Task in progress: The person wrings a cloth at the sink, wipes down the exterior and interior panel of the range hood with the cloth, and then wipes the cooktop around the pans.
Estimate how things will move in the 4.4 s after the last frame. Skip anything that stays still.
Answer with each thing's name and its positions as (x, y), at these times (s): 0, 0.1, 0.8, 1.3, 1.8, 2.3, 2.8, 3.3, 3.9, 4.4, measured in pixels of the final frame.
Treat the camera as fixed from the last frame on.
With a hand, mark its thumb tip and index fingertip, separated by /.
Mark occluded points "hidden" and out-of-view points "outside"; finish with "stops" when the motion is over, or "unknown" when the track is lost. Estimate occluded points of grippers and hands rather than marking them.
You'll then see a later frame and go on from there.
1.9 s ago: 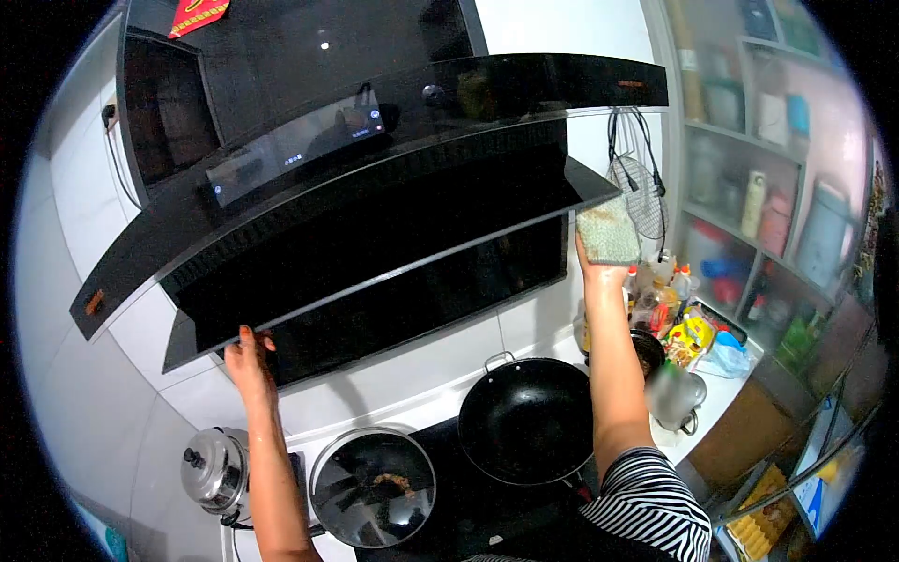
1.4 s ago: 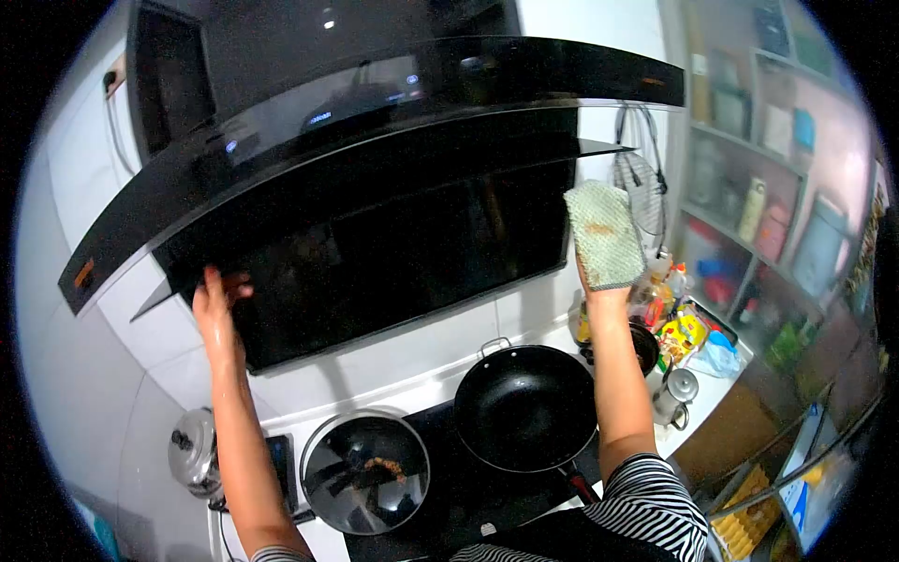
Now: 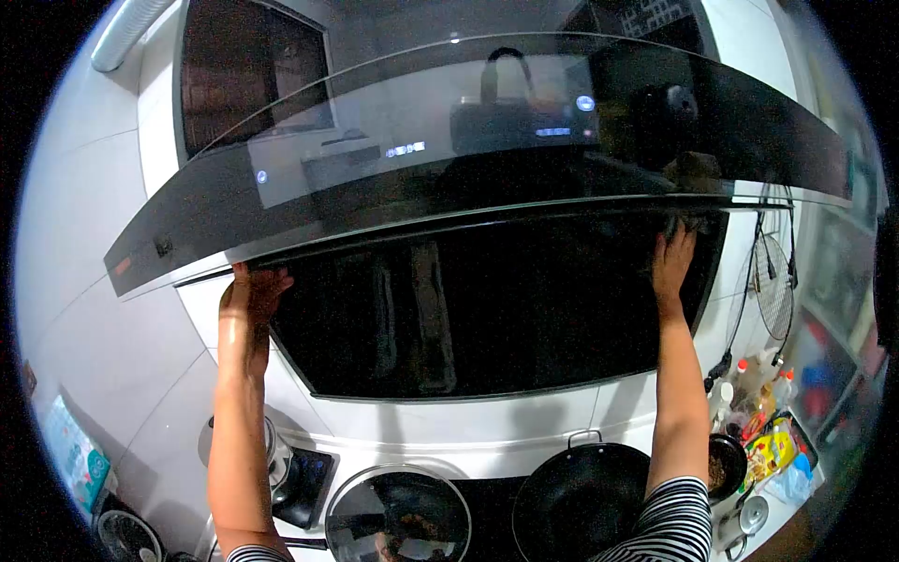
light green cloth: (680, 225) (675, 226) (564, 231) (470, 239) (309, 267) (319, 304) (351, 327) (635, 305) (664, 268) (395, 278)
black glass range hood flap: (485, 214) (480, 212) (429, 250) (358, 249) (268, 273) (247, 292) (361, 272) (475, 251) (441, 224) (304, 281)
left hand: (234, 262)/(271, 270) (232, 262)/(272, 268) (239, 282)/(265, 287) (213, 283)/(236, 291) (205, 287)/(230, 293) (205, 297)/(229, 301) (208, 301)/(238, 303) (229, 298)/(261, 285) (239, 268)/(262, 272) (236, 283)/(263, 290)
right hand: (662, 232)/(681, 218) (648, 235)/(668, 219) (635, 230)/(646, 207) (455, 257)/(460, 235) (305, 286)/(301, 268) (280, 305)/(278, 288) (356, 353)/(350, 335) (608, 320)/(626, 302) (635, 280)/(658, 265) (380, 309)/(386, 282)

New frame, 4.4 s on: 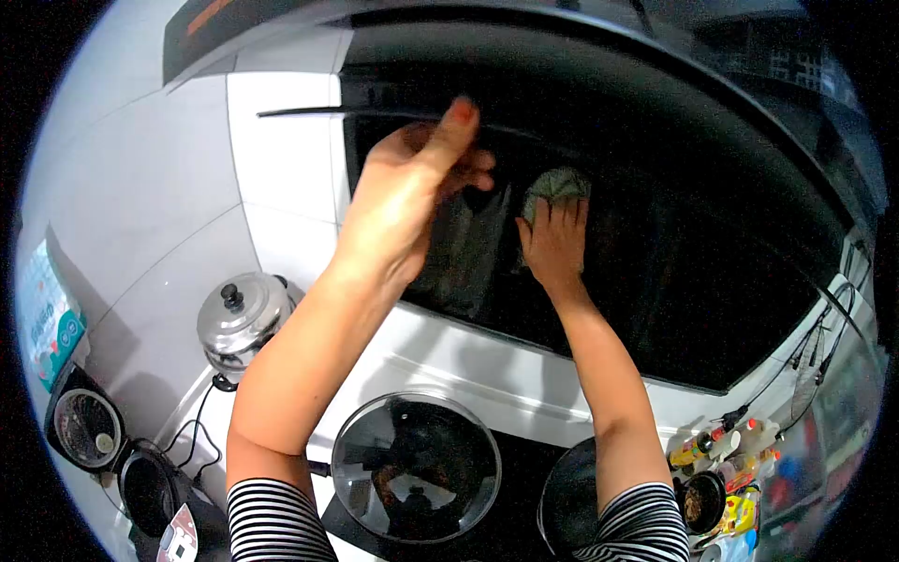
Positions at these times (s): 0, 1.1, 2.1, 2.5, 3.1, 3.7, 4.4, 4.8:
light green cloth: (556, 195) hidden (595, 289) (724, 314) (738, 331) (749, 345) (704, 371) (655, 334)
black glass range hood flap: (597, 157) (526, 155) (695, 209) (720, 220) (729, 237) (738, 244) (716, 230) (720, 232)
left hand: (467, 98)/(476, 134) (451, 121)/(480, 169) (440, 115)/(479, 138) (512, 138)/(534, 141) (523, 145)/(542, 147) (566, 153)/(576, 162) (606, 163)/(583, 184) (594, 162)/(578, 185)
right hand: (522, 222)/(544, 196) (399, 283)/(392, 274) (590, 317)/(586, 301) (690, 313)/(715, 306) (765, 283)/(778, 278) (740, 335)/(748, 340) (709, 347)/(710, 362) (630, 312)/(650, 325)

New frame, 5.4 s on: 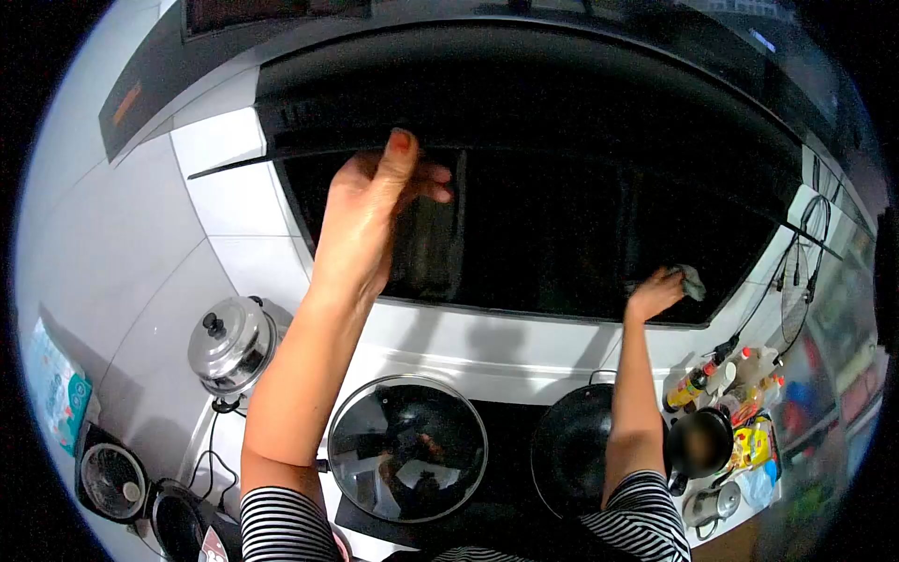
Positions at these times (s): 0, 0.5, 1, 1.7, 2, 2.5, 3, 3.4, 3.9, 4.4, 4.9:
light green cloth: (683, 282) (431, 229) (458, 243) (512, 274) (516, 307) (591, 293) (634, 238) (641, 233) (629, 236) (711, 252) (723, 230)
black glass range hood flap: (541, 146) (456, 149) (437, 155) (519, 143) (536, 145) (572, 150) (602, 155) (611, 148) (612, 152) (634, 151) (642, 162)
left hand: (400, 129)/(427, 162) (365, 151)/(401, 184) (365, 153)/(397, 188) (370, 131)/(401, 161) (372, 136)/(401, 168) (376, 138)/(401, 167) (373, 127)/(405, 166) (371, 122)/(403, 161) (374, 129)/(409, 163) (372, 118)/(414, 148) (363, 125)/(397, 141)
right hand: (663, 267)/(681, 270) (402, 254)/(419, 225) (387, 248)/(378, 229) (527, 277)/(515, 257) (528, 279)/(524, 285) (601, 276)/(598, 260) (654, 231)/(659, 224) (644, 244)/(650, 228) (602, 231)/(629, 209) (699, 240)/(718, 233) (697, 212)/(725, 208)

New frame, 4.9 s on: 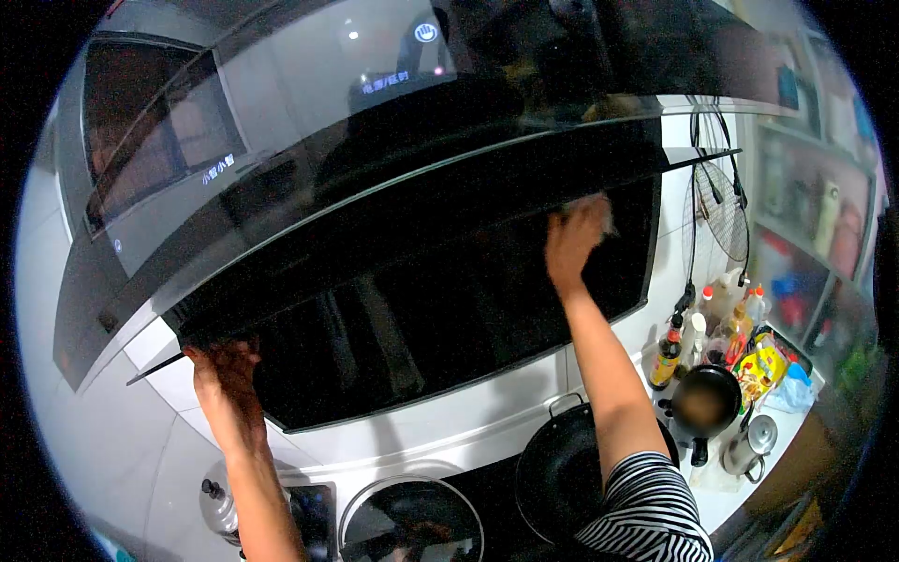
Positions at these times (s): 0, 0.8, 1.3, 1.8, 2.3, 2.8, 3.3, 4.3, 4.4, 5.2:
light green cloth: (591, 216) hidden hidden hidden (274, 397) (311, 398) (431, 355) (367, 374) (394, 349) hidden
black glass range hood flap: (428, 232) (308, 299) (233, 331) (191, 366) (216, 325) (272, 312) (363, 284) (342, 275) (339, 272) (276, 328)
left hand: (187, 349)/(222, 337) (178, 376)/(212, 369) (168, 392)/(197, 384) (159, 394)/(193, 386) (146, 370)/(171, 360) (154, 385)/(189, 361) (202, 393)/(229, 354) (207, 374)/(234, 339) (206, 370)/(231, 337) (228, 386)/(247, 396)
right hand: (556, 217)/(581, 194) (547, 189)/(555, 168) (338, 281)/(337, 260) (235, 357)/(231, 340) (287, 420)/(269, 405) (315, 424)/(298, 405) (416, 378)/(418, 348) (374, 400)/(356, 378) (398, 372)/(385, 350) (301, 364)/(293, 356)

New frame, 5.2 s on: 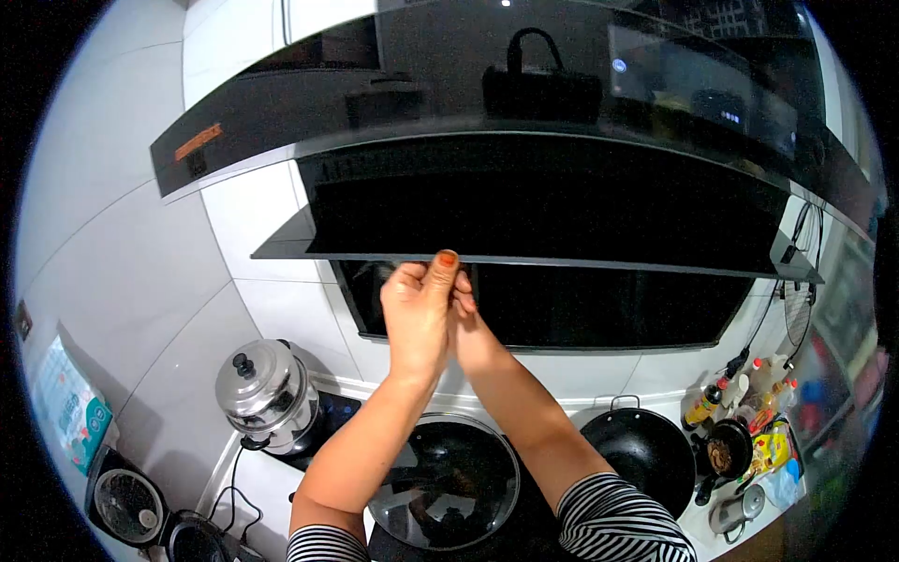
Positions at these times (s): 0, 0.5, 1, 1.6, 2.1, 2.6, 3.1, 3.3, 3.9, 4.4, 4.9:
light green cloth: hidden hidden hidden (738, 310) (328, 310) hidden hidden hidden hidden (399, 331) (759, 335)
black glass range hood flap: (541, 218) (560, 236) (606, 238) (572, 233) (527, 232) (550, 253) (588, 256) (590, 257) (547, 250) (558, 255) (595, 252)
left hand: (446, 253)/(445, 274) (450, 272)/(460, 302) (443, 281)/(444, 300) (467, 277)/(485, 296) (301, 299)/(307, 302) (330, 298)/(349, 317) (457, 305)/(467, 330) (456, 297)/(468, 321) (385, 301)/(401, 323) (338, 315)/(372, 333) (540, 319)/(542, 323)
right hand: (441, 271)/(433, 261) (529, 209)/(512, 192) (786, 253)/(777, 232) (776, 301)/(762, 264) (367, 259)/(332, 245) (514, 226)/(489, 206) (751, 271)/(741, 250) (782, 282)/(774, 266) (544, 229)/(510, 206) (474, 292)/(432, 271) (786, 333)/(772, 307)

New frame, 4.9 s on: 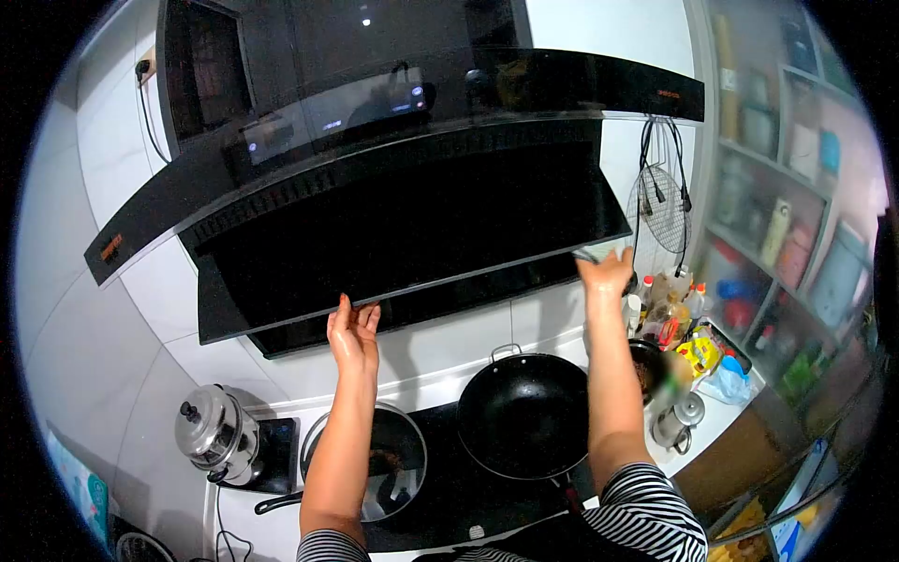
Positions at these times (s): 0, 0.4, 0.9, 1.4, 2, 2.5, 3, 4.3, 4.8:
light green cloth: (596, 254) (645, 249) (670, 270) (680, 306) (597, 440) (615, 524) (656, 508) (592, 485) (610, 481)
black glass range hood flap: (407, 232) (410, 241) (406, 227) (408, 234) (399, 259) stops
left hand: (341, 297)/(349, 301) (356, 308)/(367, 305) (366, 294)/(373, 289) (349, 317)/(357, 307) (374, 519)/(393, 509) outside (584, 522)/(594, 524) (588, 500)/(594, 498) (551, 506)/(571, 506)
right hand: (627, 243)/(604, 224) (665, 253)/(656, 235) (691, 274)/(682, 257) (705, 309)/(693, 292) (639, 426)/(612, 410) (655, 514)/(629, 505) (663, 498)/(657, 490) (582, 514)/(579, 491) (593, 504)/(598, 481)

